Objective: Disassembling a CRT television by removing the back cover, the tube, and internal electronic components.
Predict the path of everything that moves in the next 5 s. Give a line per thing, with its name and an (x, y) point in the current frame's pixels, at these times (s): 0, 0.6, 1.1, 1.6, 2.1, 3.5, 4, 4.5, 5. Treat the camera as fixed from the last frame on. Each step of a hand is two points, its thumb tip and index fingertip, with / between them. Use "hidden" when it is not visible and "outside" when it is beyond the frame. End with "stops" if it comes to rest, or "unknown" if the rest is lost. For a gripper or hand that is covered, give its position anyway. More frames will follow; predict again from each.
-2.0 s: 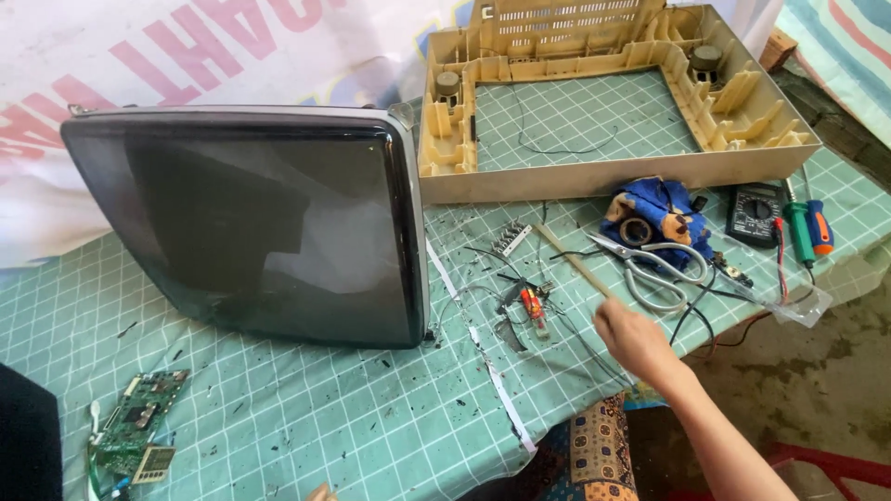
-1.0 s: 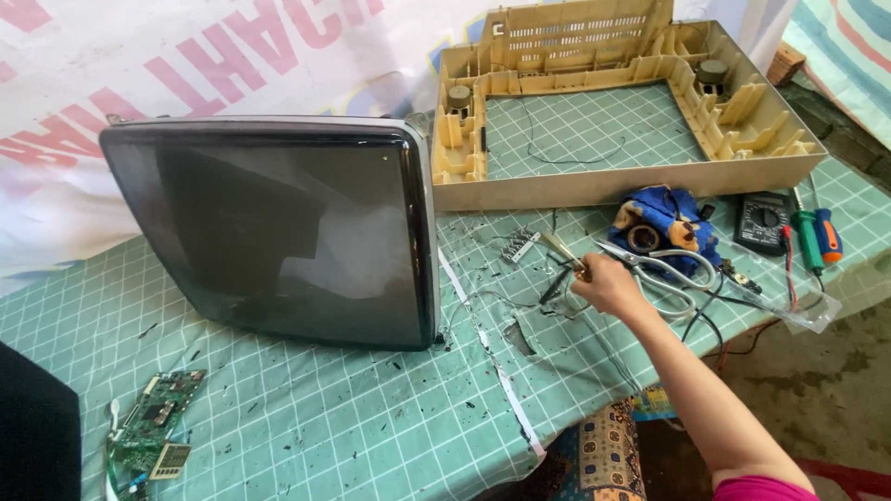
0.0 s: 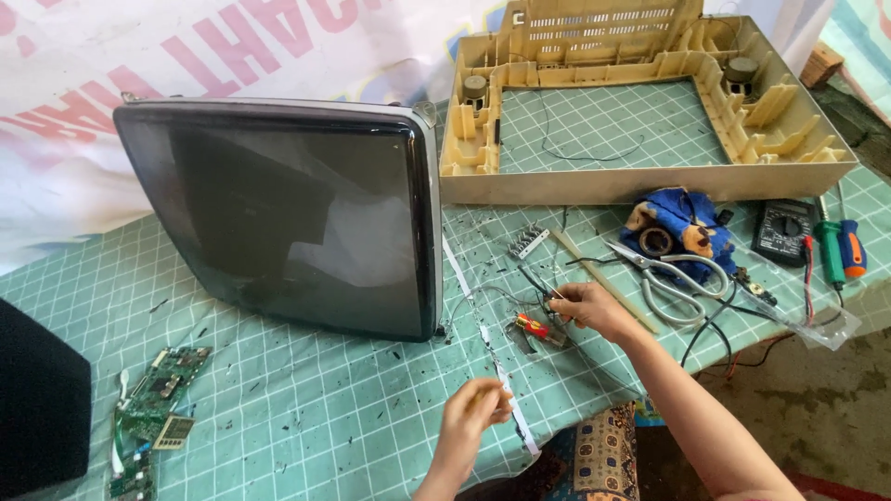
thin white cable: hidden hidden hidden hidden hidden hidden hidden (676, 289) (740, 238)
left hand: (495, 392)/(506, 388) (517, 317)/(535, 315) (508, 334)/(520, 333) (494, 345)/(501, 339) (496, 345)/(500, 340) (533, 391)/(544, 381) (538, 348)/(551, 343) (619, 307)/(626, 306) (598, 355)/(611, 350)
right hand: (548, 303)/(552, 310) (550, 306)/(545, 303) (545, 332)/(539, 326) (562, 290)/(563, 288) (586, 279)/(582, 277) (509, 357)/(520, 371) (551, 320)/(545, 335) (669, 265)/(662, 278) (811, 205)/(802, 213)

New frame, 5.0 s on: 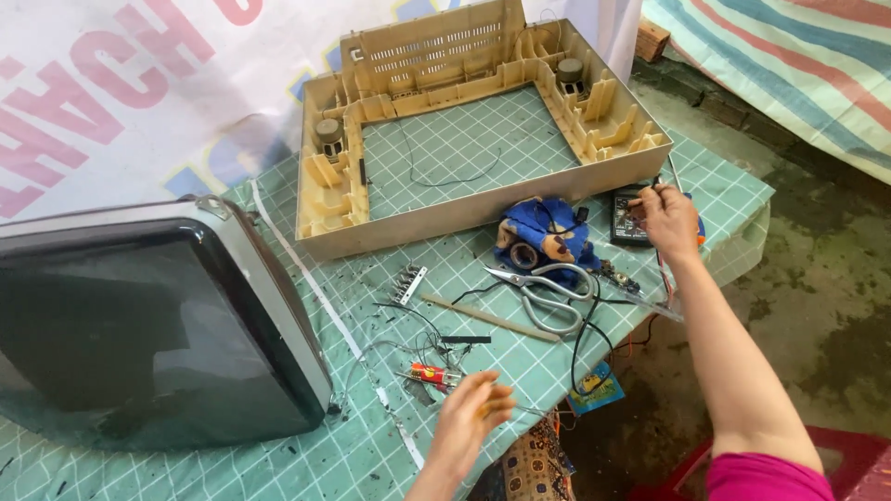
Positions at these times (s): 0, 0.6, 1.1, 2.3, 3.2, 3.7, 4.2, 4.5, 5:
blue patterned cloth: (548, 234) (548, 234) (536, 227) (459, 187) (423, 366) (452, 377) (443, 391) (472, 398) (773, 162)
thin white cable: (571, 250) (621, 185) (625, 179) stops
left hand: (489, 387)/(502, 376) (385, 455)/(396, 448) (353, 489)/(364, 477) (342, 479)/(353, 459) (396, 371)/(378, 339) (441, 390)/(439, 366) (464, 388)/(443, 357) (431, 379)/(434, 370) (332, 438)/(331, 426)
right hand: (643, 188)/(639, 197) (621, 215)/(628, 209) (550, 228)/(554, 225) (493, 144)/(487, 135) (471, 405)/(502, 320) (471, 374)/(463, 344) (474, 395)/(466, 389) (486, 385)/(468, 382) (772, 188)/(807, 155)

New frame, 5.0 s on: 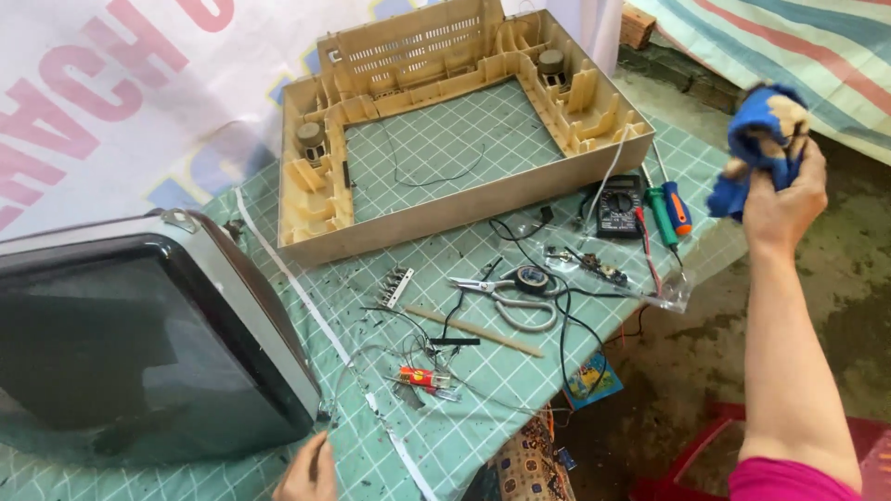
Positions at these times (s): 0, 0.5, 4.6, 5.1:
blue patterned cloth: (759, 146) (687, 177) stops
silver scissors: (505, 299) (505, 299) (659, 221) (602, 210)
left hand: (327, 444)/(327, 433) (302, 472)/(301, 465) unknown
right hand: (759, 172)/(793, 138) (634, 229)/(630, 221) (680, 239)/(688, 238) (619, 221)/(625, 215)

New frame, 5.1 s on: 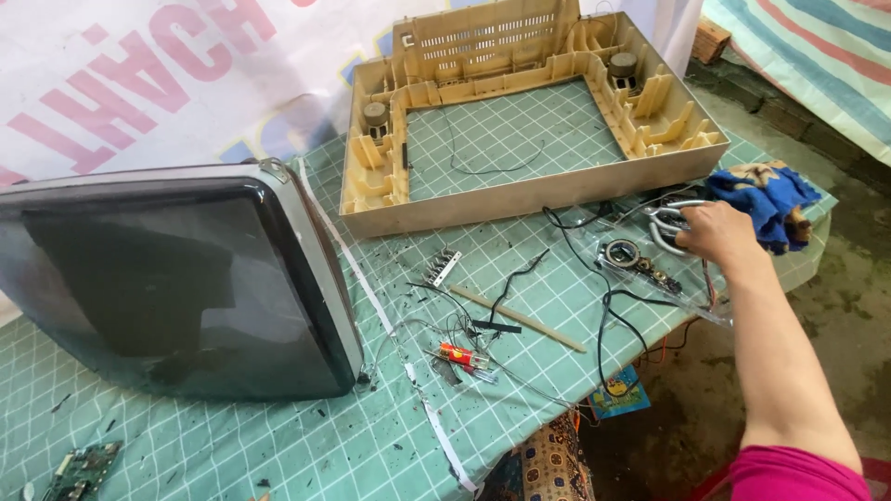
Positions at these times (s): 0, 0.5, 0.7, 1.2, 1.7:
long beige glue stick: (518, 319) (518, 319) (506, 312) (525, 294) (547, 299)
short twisted black cable: (511, 278) (511, 278) (511, 278) (523, 273) (459, 279)
right hand: (686, 236)/(694, 231) (609, 253)/(596, 237) (506, 322)/(501, 299) (532, 290)/(525, 279) (467, 354)/(472, 340)

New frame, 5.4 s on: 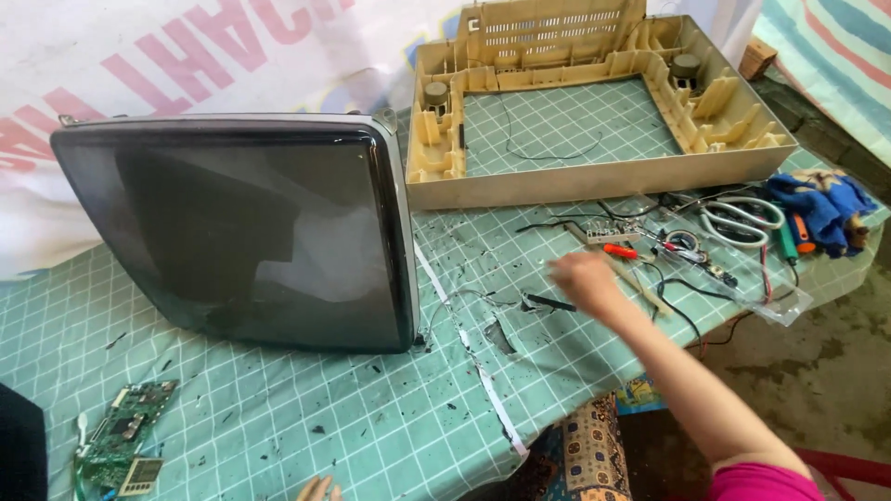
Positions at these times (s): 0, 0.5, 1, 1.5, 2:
thin grey wire: (465, 292) (457, 300) (459, 447) (409, 449) hidden
right hand: (553, 276)/(554, 274) (485, 311)/(491, 312) (489, 449)/(490, 447) (463, 471)/(460, 470) (463, 456)/(456, 449)

